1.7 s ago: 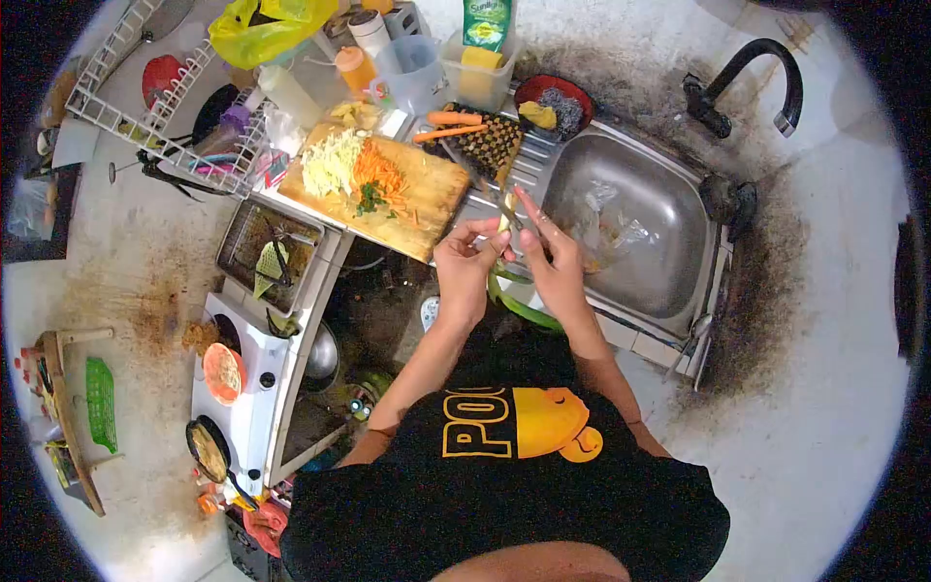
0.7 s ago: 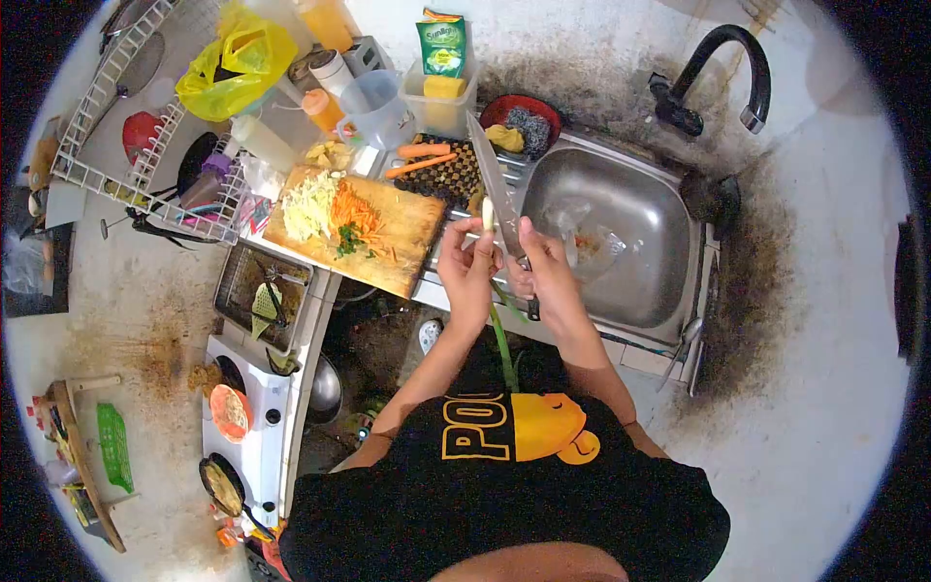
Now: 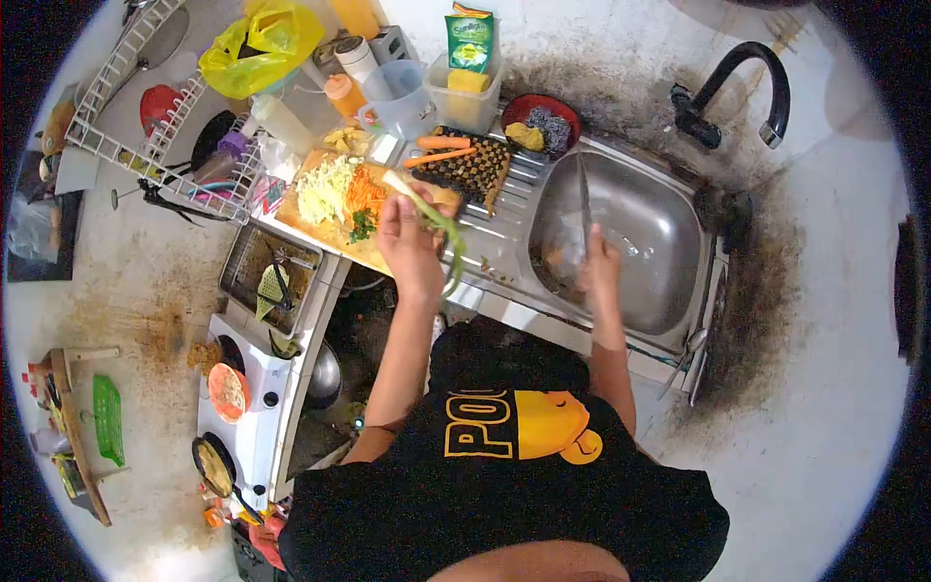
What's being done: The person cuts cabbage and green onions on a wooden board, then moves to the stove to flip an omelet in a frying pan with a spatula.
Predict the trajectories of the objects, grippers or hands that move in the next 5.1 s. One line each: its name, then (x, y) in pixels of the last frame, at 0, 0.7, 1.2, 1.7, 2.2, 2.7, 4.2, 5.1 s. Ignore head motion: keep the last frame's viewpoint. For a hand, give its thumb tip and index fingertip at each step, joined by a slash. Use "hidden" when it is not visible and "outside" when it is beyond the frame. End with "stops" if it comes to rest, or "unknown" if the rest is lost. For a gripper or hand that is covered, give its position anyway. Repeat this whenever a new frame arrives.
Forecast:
kitchen knife: (585, 204) (540, 194) (409, 237) (396, 247) (399, 240) (421, 196) (401, 235) (402, 251)
green onion: (439, 220) (350, 274) (389, 279) (399, 263) (403, 260) (385, 272) (442, 253) (383, 263)
left hand: (405, 196)/(418, 188) (356, 282)/(345, 258) (407, 267)/(396, 250) (400, 274)/(396, 266) (399, 276)/(398, 268) (375, 256)/(369, 243) (440, 246)/(446, 252) (391, 271)/(384, 258)
right hand: (592, 227)/(580, 252) (550, 239)/(551, 208) (442, 261)/(422, 241) (430, 268)/(403, 247) (432, 269)/(409, 240) (433, 220)/(429, 189) (456, 250)/(433, 237) (442, 272)/(420, 258)

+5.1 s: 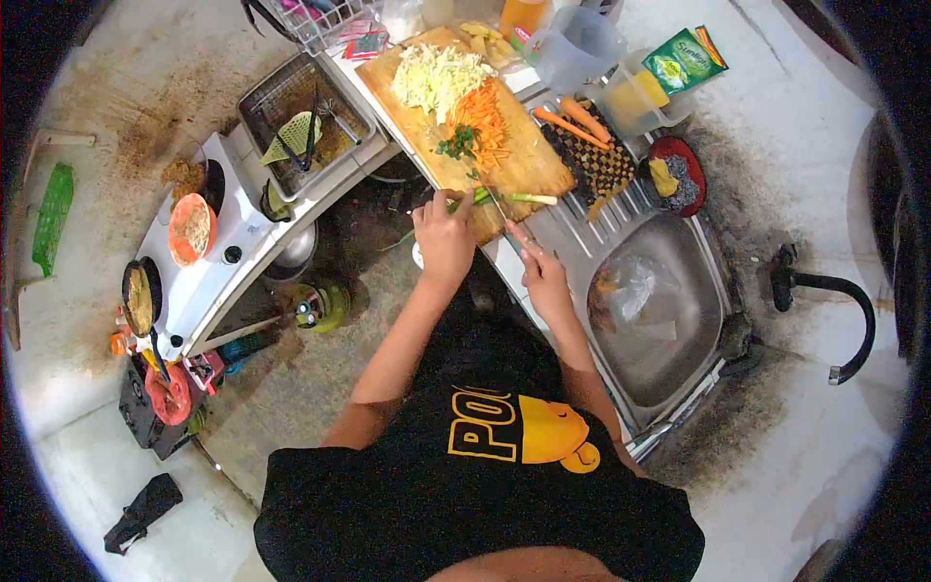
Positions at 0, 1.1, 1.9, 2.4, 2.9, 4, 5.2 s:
kitchen knife: (496, 204) (509, 217) (506, 211) (493, 211) (491, 207) (484, 203) (463, 180)
left hand: (469, 214)/(470, 196) (483, 217)/(479, 213) (480, 215)/(477, 216) (479, 214)/(480, 208) (478, 213)/(477, 209) (468, 209)/(468, 203) (463, 220)/(469, 206)
right hand: (524, 252)/(511, 224) (546, 269)/(533, 239) (541, 265)/(530, 241) (525, 261)/(509, 227) (525, 257)/(510, 225) (519, 253)/(507, 221) (497, 231)/(480, 197)

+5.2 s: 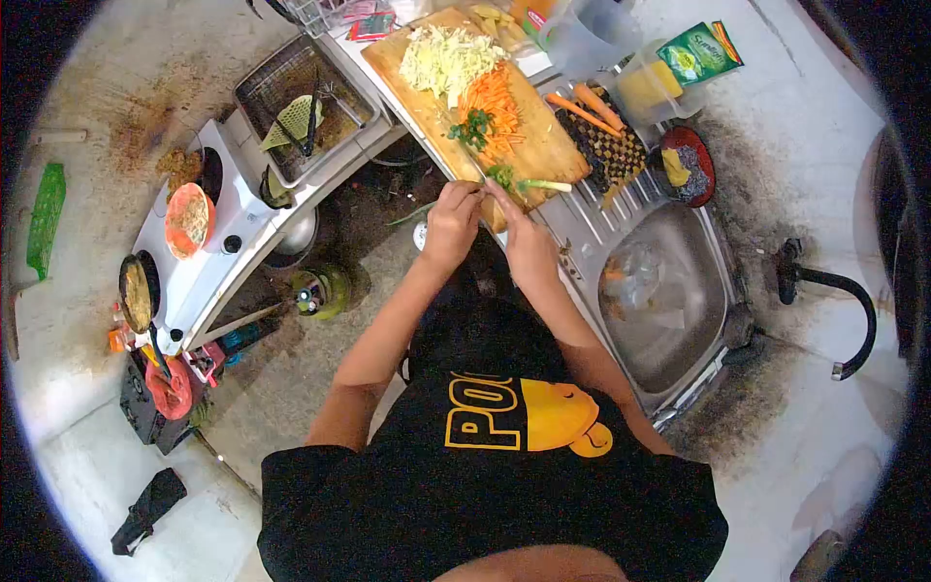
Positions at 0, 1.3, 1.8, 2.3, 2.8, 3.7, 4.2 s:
kitchen knife: (477, 166) (483, 168) (501, 162) (487, 167) stops
right hand: (512, 218)/(495, 183) (513, 216)/(505, 181) (532, 206)/(518, 175) (520, 221)/(506, 190) (510, 213)/(494, 177) (516, 212)/(506, 178) (515, 214)/(497, 179)

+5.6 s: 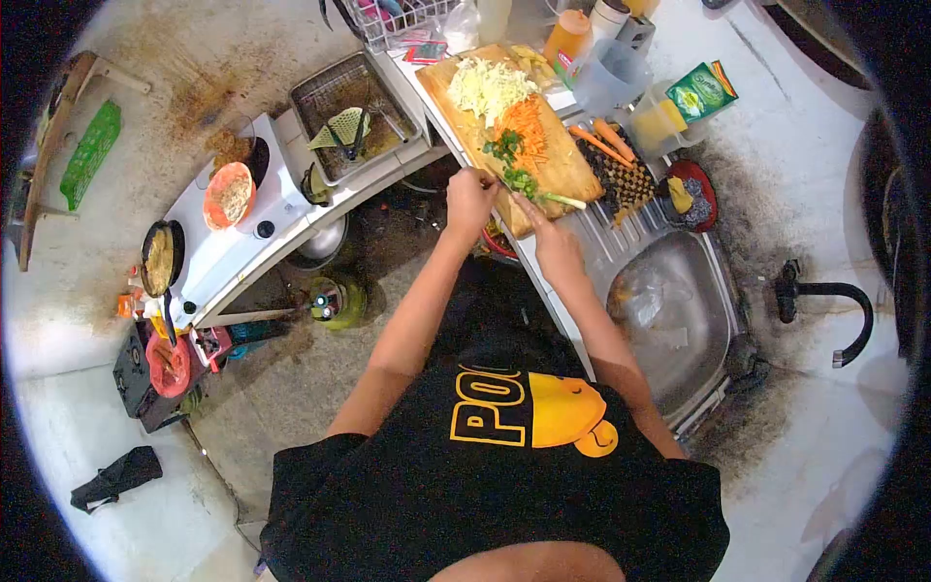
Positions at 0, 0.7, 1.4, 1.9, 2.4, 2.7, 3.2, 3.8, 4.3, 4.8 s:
kitchen knife: (505, 183) (552, 178) (524, 195) (523, 191) (511, 176) (511, 185) (509, 181) (514, 172) (508, 182) (521, 176)
left hand: (496, 184)/(489, 182) (510, 193)/(513, 186) (509, 195)/(508, 193) (507, 203)/(511, 191) (499, 204)/(509, 192) (495, 201)/(506, 190) (494, 198)/(505, 188) (498, 199)/(500, 190) stops
right hand: (534, 222)/(517, 197) (570, 219)/(563, 196) (551, 247)/(541, 209) (553, 237)/(539, 206) (542, 221)/(525, 186) (540, 232)/(525, 198) (534, 222)/(520, 191) (536, 212)/(528, 180) (534, 225)/(521, 194) (540, 210)/(530, 178)

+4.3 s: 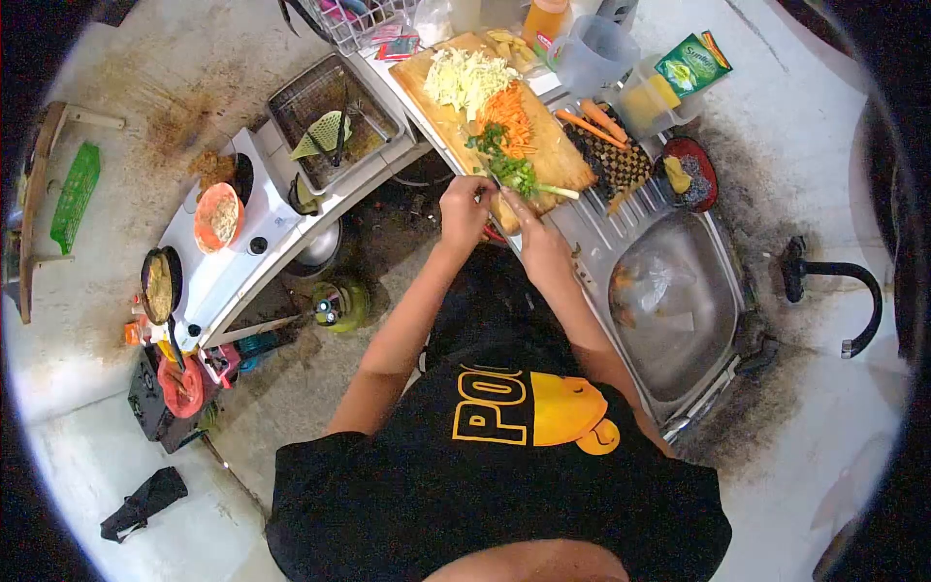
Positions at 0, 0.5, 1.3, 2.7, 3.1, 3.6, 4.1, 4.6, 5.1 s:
kitchen knife: (495, 179) (508, 172) (501, 181) (526, 191) (515, 201) (506, 187) (500, 182) (495, 181) (544, 160)
green onion: (490, 185) (486, 178) (486, 174) (465, 168) (499, 193) (491, 200) (495, 192) (493, 193) (524, 193)
left hand: (489, 189)/(488, 183) (491, 194)/(490, 186) (492, 191)/(491, 184) (454, 177)/(453, 163) (498, 200)/(490, 186) (480, 205)/(479, 202) (490, 200)/(486, 196) (493, 203)/(487, 199) (520, 200)/(516, 192)
right hand: (525, 221)/(509, 191) (530, 205)/(517, 173) (537, 229)/(517, 190) (554, 230)/(541, 200) (543, 244)/(530, 211) (540, 238)/(521, 198) (530, 224)/(512, 188) (528, 231)/(509, 193) (560, 200)/(559, 163)

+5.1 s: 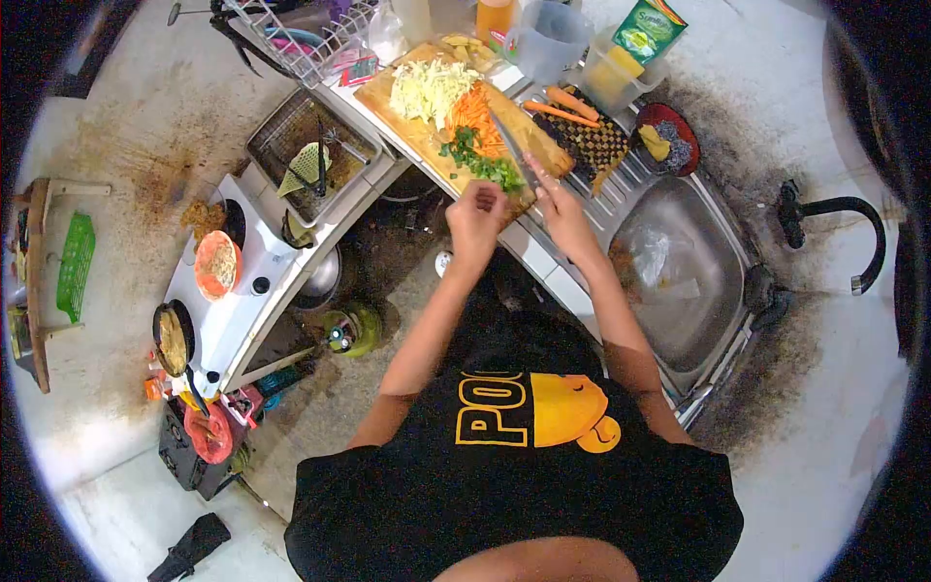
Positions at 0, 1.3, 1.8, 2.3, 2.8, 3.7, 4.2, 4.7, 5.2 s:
kitchen knife: (515, 154) (476, 187) (513, 137) (493, 176) (478, 190) (529, 203) (517, 208) (523, 206) (514, 206)
green onion: (503, 191) (374, 214) (467, 198) (479, 196) (481, 192) (495, 187) (499, 203) stops
left hand: (501, 197)/(495, 191) (377, 222)/(376, 223) (465, 208)/(457, 202) (482, 207)/(466, 192) (473, 207)/(469, 200) (489, 190)/(485, 180) (505, 213)/(490, 191) (487, 206)/(488, 179) (498, 213)/(492, 194)
right hand: (539, 190)/(530, 154) (519, 201)/(489, 178) (543, 159)/(540, 146) (532, 212)/(512, 175) (532, 235)/(496, 195) (547, 244)/(544, 203) (538, 247)/(530, 205) stops

